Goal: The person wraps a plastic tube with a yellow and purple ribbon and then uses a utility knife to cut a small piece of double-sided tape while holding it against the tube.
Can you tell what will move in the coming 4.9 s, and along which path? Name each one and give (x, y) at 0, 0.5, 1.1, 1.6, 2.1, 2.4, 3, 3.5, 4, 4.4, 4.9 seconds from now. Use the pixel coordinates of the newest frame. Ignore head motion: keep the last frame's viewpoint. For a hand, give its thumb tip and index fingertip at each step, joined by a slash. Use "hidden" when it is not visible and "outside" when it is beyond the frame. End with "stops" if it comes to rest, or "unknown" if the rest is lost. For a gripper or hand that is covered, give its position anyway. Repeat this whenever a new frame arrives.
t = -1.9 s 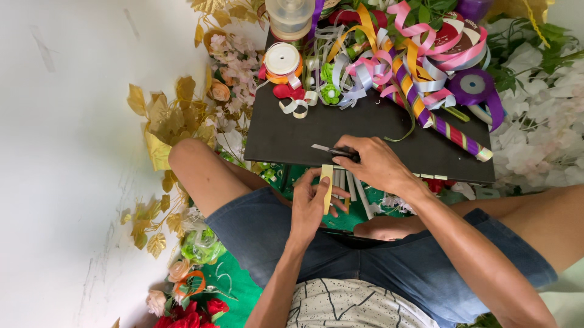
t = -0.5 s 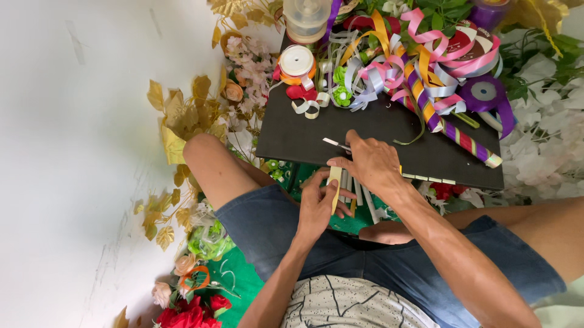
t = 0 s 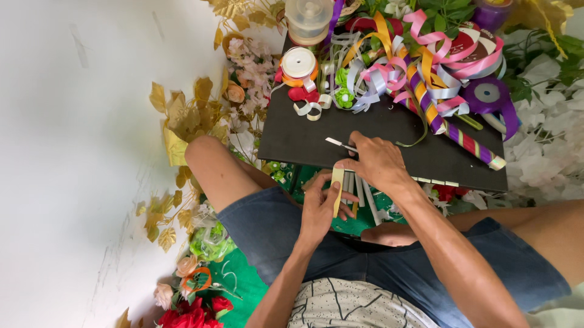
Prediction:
utility knife: (349, 149) (360, 147) hidden hidden hidden (361, 165) (343, 155) (339, 154) (335, 153) (335, 153) (342, 152)
roll of yellow double-sided tape: (337, 194) (336, 193) (336, 193) (336, 194) (336, 194) (332, 196) (325, 189) stops
left hand: (335, 183)/(343, 176) (336, 183)/(342, 176) (336, 184)/(344, 176) (336, 183)/(343, 177) (336, 183)/(343, 175) (331, 186)/(339, 179) (324, 178)/(333, 171) stops
right hand: (339, 164)/(353, 147) (351, 154)/(355, 147) (364, 171)/(351, 167) (365, 172)/(349, 165) (363, 174)/(346, 165) (377, 171)/(361, 163) (341, 158)/(334, 150) (336, 162)/(332, 151) (324, 162)/(334, 151) (320, 161)/(337, 150) (328, 164)/(345, 151)

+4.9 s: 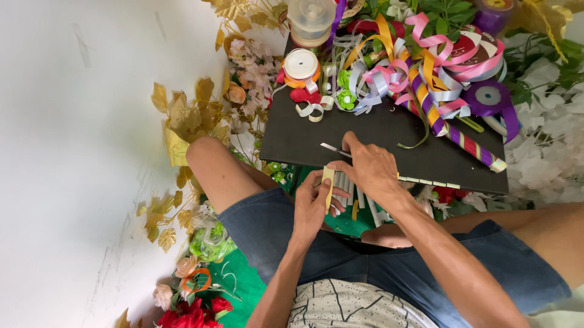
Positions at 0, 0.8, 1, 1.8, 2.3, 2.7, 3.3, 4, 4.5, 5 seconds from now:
utility knife: (344, 153) (340, 154) (337, 163) (348, 162) (354, 161) (342, 155) (326, 151) (323, 148) stops
roll of yellow double-sided tape: (328, 191) (329, 193) (328, 194) (328, 193) (320, 191) (317, 188) (317, 185) (316, 186) (315, 187) (315, 192)
left hand: (326, 180)/(335, 174) (326, 182)/(335, 175) (327, 182)/(334, 175) (327, 182)/(332, 173) (318, 182)/(328, 176) (315, 178)/(324, 171) stops
right hand: (331, 165)/(347, 152) (348, 158)/(340, 153) (358, 167)/(342, 161) (355, 175)/(340, 166) (361, 166)/(351, 159) (343, 160)/(336, 157) (322, 160)/(325, 148) (314, 160)/(325, 146) stops

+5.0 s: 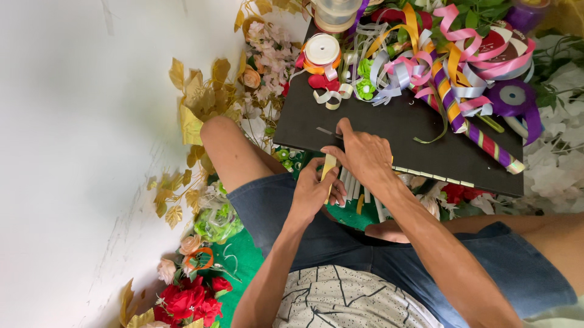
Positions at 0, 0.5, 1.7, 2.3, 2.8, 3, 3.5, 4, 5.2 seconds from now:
utility knife: (337, 136) (348, 132) hidden (348, 145) (339, 143) (336, 142) (335, 140) (336, 139) (327, 133)
roll of yellow double-sided tape: (327, 179) (327, 178) (327, 176) (316, 172) stops
left hand: (335, 169)/(335, 163) (333, 171)/(335, 162) (331, 170)/(335, 161) (320, 166)/(324, 155) stops
right hand: (328, 151)/(343, 136) (353, 131)/(352, 134) (366, 163)/(346, 153) (350, 150)/(344, 147) (341, 147)/(335, 144) (337, 146)/(332, 142) (337, 144)/(332, 140) (338, 143)/(333, 139) (314, 147)/(333, 133)

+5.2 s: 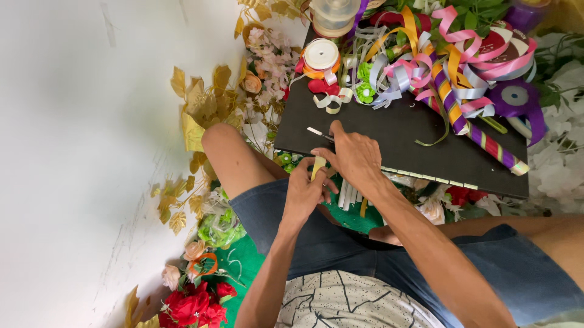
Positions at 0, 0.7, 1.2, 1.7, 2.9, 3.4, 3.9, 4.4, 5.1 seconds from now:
utility knife: (328, 138) (330, 138) (331, 154) hidden (335, 145) (332, 146) (320, 140) (315, 137) (315, 137)
left hand: (322, 170)/(322, 162) (318, 172)/(325, 166) (319, 172)/(326, 165) (318, 173)/(327, 165) (306, 168)/(315, 160) stops
right hand: (315, 153)/(334, 138) (315, 150)/(334, 140) (344, 156)/(334, 154) (348, 161)/(335, 156) (342, 148)/(336, 147) (337, 149)/(333, 148) (317, 146)/(322, 139) (307, 152)/(321, 138) (306, 152)/(322, 136)

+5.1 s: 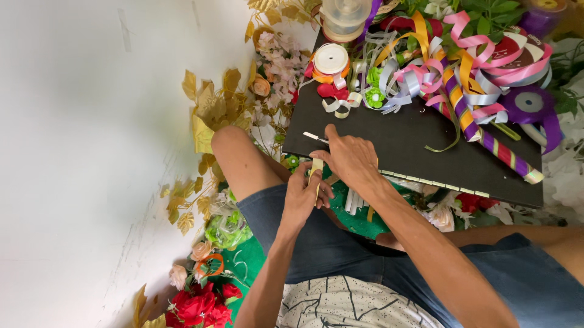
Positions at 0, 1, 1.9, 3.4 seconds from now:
utility knife: (324, 141) hidden hidden (459, 153)
roll of yellow double-sided tape: (316, 179) (315, 180) (315, 179) (317, 122)
left hand: (316, 173)/(321, 165) (316, 173)/(324, 166) (317, 172)/(324, 166) (329, 138)/(343, 114)
right hand: (314, 157)/(330, 140) (345, 163)/(333, 155) (345, 164)/(336, 158) (470, 166)/(457, 162)

